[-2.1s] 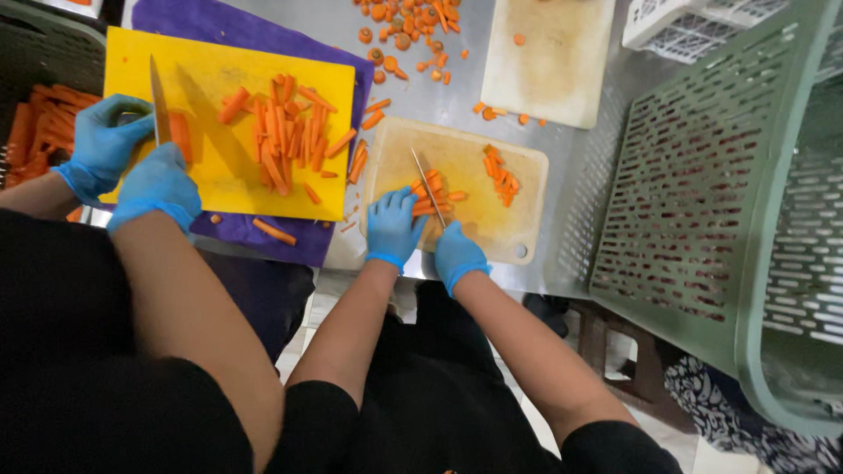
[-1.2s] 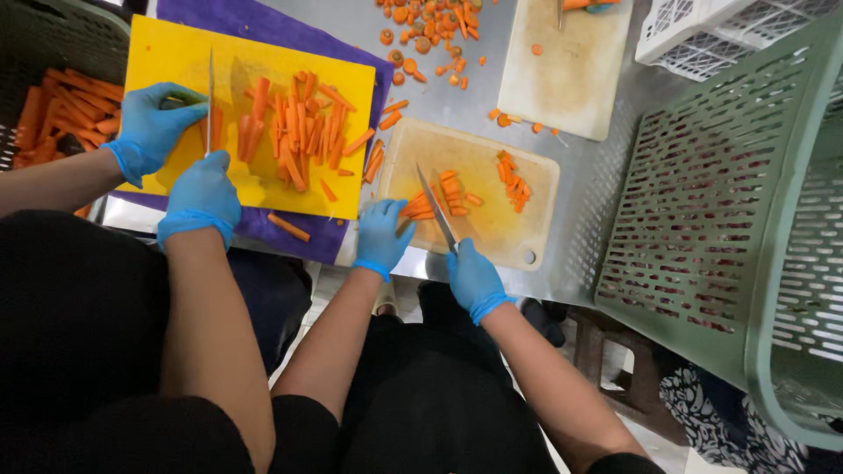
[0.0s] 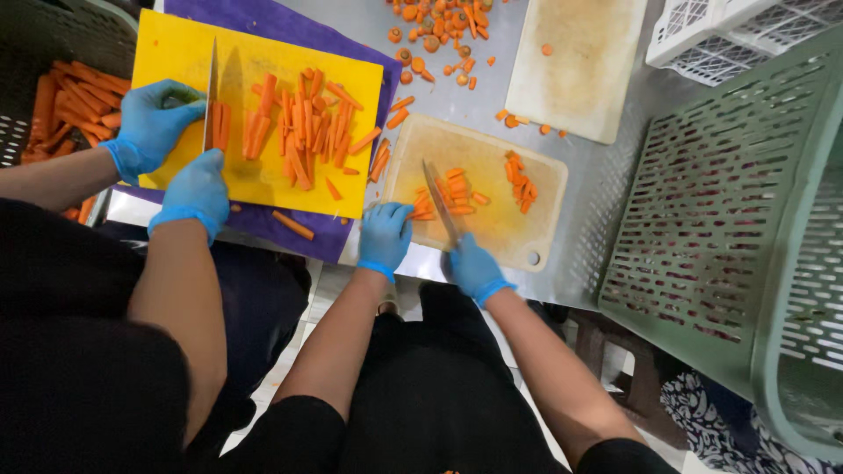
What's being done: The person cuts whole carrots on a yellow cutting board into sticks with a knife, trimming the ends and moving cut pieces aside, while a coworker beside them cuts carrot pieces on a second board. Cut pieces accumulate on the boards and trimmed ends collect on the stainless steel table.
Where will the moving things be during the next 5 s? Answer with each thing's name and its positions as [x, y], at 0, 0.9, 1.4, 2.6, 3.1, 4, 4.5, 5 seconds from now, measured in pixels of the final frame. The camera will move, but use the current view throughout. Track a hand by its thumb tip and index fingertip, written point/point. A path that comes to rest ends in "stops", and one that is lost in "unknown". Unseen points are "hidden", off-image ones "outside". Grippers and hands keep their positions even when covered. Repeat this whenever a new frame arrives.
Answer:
red-handled kitchen knife: [443, 211] [465, 231] [465, 234] [422, 233] [458, 212] [448, 214] [481, 223] [465, 227]
bunch of carrot sticks: [428, 203] [437, 213] [442, 213] [443, 202] [470, 185] [463, 187] hidden hidden
bunch of carrot sticks: hidden hidden hidden hidden [320, 118] [360, 143] [441, 204] [442, 215]
left hand: [411, 218]/[413, 204] [425, 224]/[424, 206] [428, 231]/[427, 218] [391, 216]/[388, 210] [347, 129]/[322, 104] [374, 167]/[358, 118] [447, 226]/[461, 183] [426, 229]/[427, 212]
right hand: [454, 248]/[465, 239] [473, 267]/[483, 266] [474, 271]/[485, 266] [443, 262]/[447, 262] [463, 241]/[470, 239] [459, 252]/[467, 252] [485, 251]/[493, 254] [467, 266]/[476, 266]

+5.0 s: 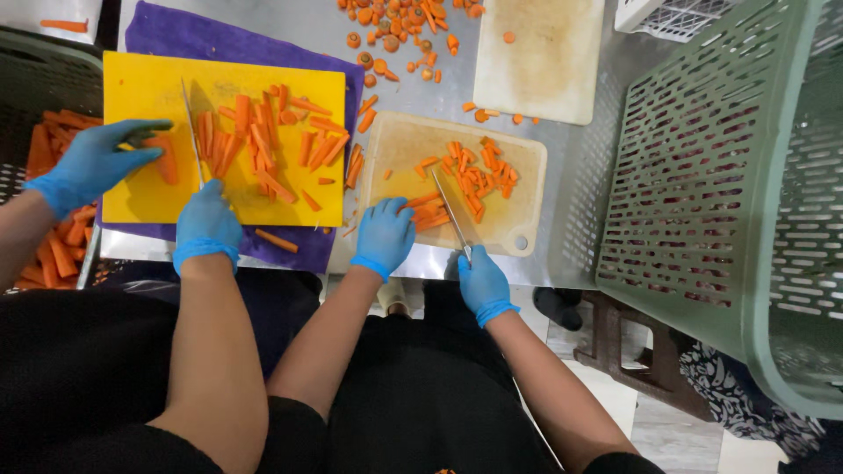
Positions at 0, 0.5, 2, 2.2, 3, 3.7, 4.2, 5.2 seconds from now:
red-handled kitchen knife: [454, 220] [451, 218] [435, 224] [426, 222] [429, 224] [433, 224] [431, 225] [441, 224]
bunch of carrot sticks: [428, 211] [429, 215] [410, 196] [413, 200] [386, 225] [390, 210] [399, 212] [391, 211]
left hand: [414, 227]/[413, 209] [429, 233]/[417, 198] [428, 237]/[420, 215] [428, 238]/[419, 213] [399, 221]/[400, 204] [424, 235]/[408, 193] [407, 206]/[408, 194] [422, 232]/[410, 197]
right hand: [461, 259]/[471, 258] [460, 255]/[470, 251] [446, 263]/[454, 260] [441, 262]/[448, 260] [441, 262]/[453, 256] [446, 262]/[458, 258] [443, 261]/[455, 264] [454, 267]/[465, 263]

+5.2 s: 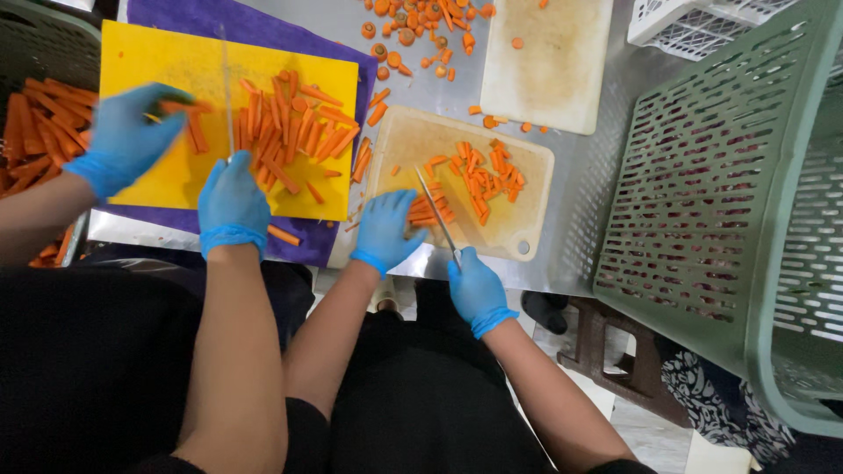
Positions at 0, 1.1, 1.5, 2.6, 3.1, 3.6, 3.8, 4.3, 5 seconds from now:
red-handled kitchen knife: [441, 222] [424, 220] [422, 248] [431, 218] [419, 222] [460, 214] stops
bunch of carrot sticks: [427, 208] [417, 213] [473, 214] [473, 214] hidden hidden hidden hidden hidden
bunch of carrot sticks: hidden hidden hidden hidden hidden [318, 147] [282, 110] [273, 110] [424, 198]
left hand: [422, 229]/[413, 193] [398, 209]/[394, 203] [379, 205]/[379, 200] [402, 214]/[398, 213] [396, 207]/[394, 202] [345, 169]/[326, 143] [330, 131]/[284, 101] [287, 106]/[271, 97] [431, 211]/[420, 180]
right hand: [452, 266]/[463, 263] [435, 260]/[443, 250] [440, 278]/[449, 269] [443, 253]/[455, 252] [433, 257]/[444, 257] [468, 242]/[480, 243] stops

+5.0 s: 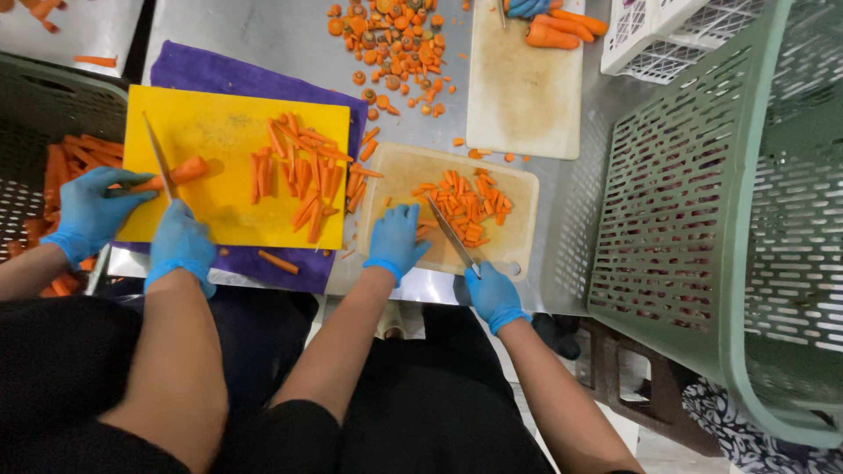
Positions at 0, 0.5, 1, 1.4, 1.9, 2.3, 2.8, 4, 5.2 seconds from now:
red-handled kitchen knife: [456, 242] [446, 237] [452, 241] [449, 253] [445, 246] [446, 250] [431, 256] [428, 242] [420, 249]
bunch of carrot sticks: [421, 226] [408, 233] [411, 230] [411, 230] [413, 231] [412, 233] [409, 235] stops
left hand: [428, 239]/[417, 210] [390, 243]/[390, 228] [398, 219]/[395, 198] [398, 207]/[397, 204] [411, 250]/[406, 232] [411, 247]/[405, 231] [410, 249]/[402, 232] [412, 248]/[397, 227] [405, 247]/[395, 230]
right hand: [466, 269]/[477, 273] [454, 266]/[464, 267] [461, 274]/[469, 279] [459, 287]/[467, 289] [454, 280]/[464, 282] [457, 281]/[469, 282] [443, 287]/[455, 286] [446, 269]/[458, 266] [432, 275]/[444, 268]

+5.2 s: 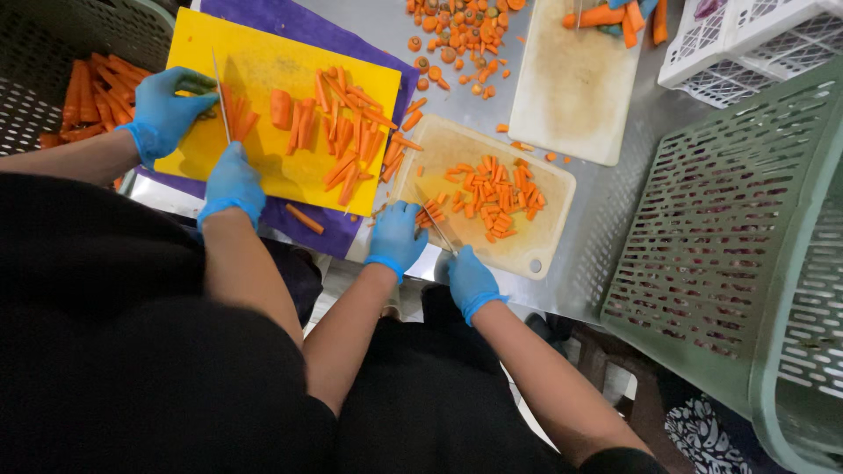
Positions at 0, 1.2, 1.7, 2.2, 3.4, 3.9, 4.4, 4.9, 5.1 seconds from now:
red-handled kitchen knife: [441, 232] [607, 242] [607, 242] [607, 242] [568, 249] [579, 247] [487, 246] [479, 231] [477, 239]
bunch of carrot sticks: [429, 213] [480, 207] hidden hidden hidden hidden hidden hidden hidden
bunch of carrot sticks: hidden hidden hidden hidden hidden [329, 176] [444, 222] [437, 218] [436, 219]
left hand: [426, 227]/[419, 208] [481, 191]/[453, 150] [432, 242]/[426, 217] [434, 258]/[411, 212] [427, 191]/[413, 169] [331, 183]/[323, 182] [433, 228]/[434, 203] [425, 240]/[418, 216] [433, 241]/[420, 214]
right hand: [448, 260]/[460, 255] [699, 388]/[691, 370] outside outside [551, 281]/[573, 268] [566, 276]/[574, 265] [499, 279]/[506, 279] [494, 268]/[502, 265] [494, 271]/[502, 268]

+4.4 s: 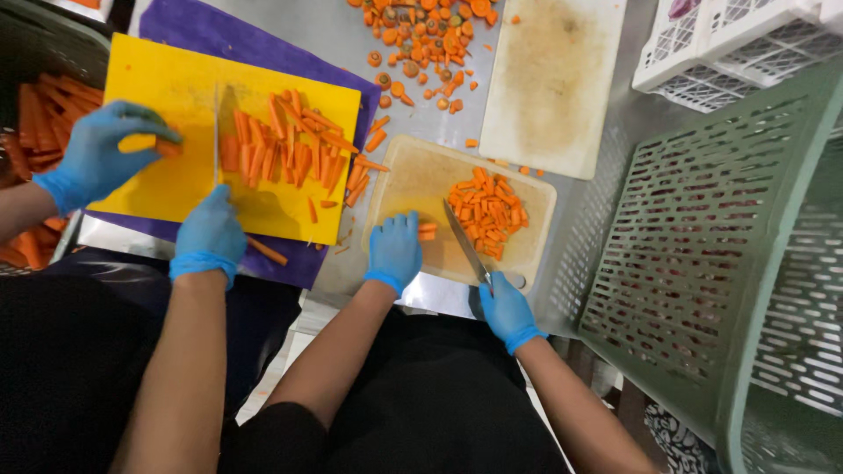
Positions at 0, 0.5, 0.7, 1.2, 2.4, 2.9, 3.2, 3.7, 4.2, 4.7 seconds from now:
red-handled kitchen knife: [470, 250] [461, 236] [459, 245] [446, 246] [449, 241] [445, 250] [442, 250] [447, 252] [436, 250] [461, 236]
left hand: [412, 237]/[412, 212] [405, 250]/[396, 226] [412, 251]/[397, 224] [420, 242]/[417, 225] [430, 240]/[427, 231] [423, 244]/[412, 230] [430, 255]/[417, 233] [432, 247]/[420, 232] [421, 250]/[415, 235] [420, 222]/[417, 220]
right hand: [482, 286]/[489, 284] [476, 275]/[484, 271] [476, 278]/[484, 275] [464, 282]/[471, 279] [460, 280]/[473, 275] [462, 287]/[472, 286] [462, 286]/[472, 284] [467, 283]/[476, 282] [456, 278]/[460, 271] [466, 273]/[473, 270]

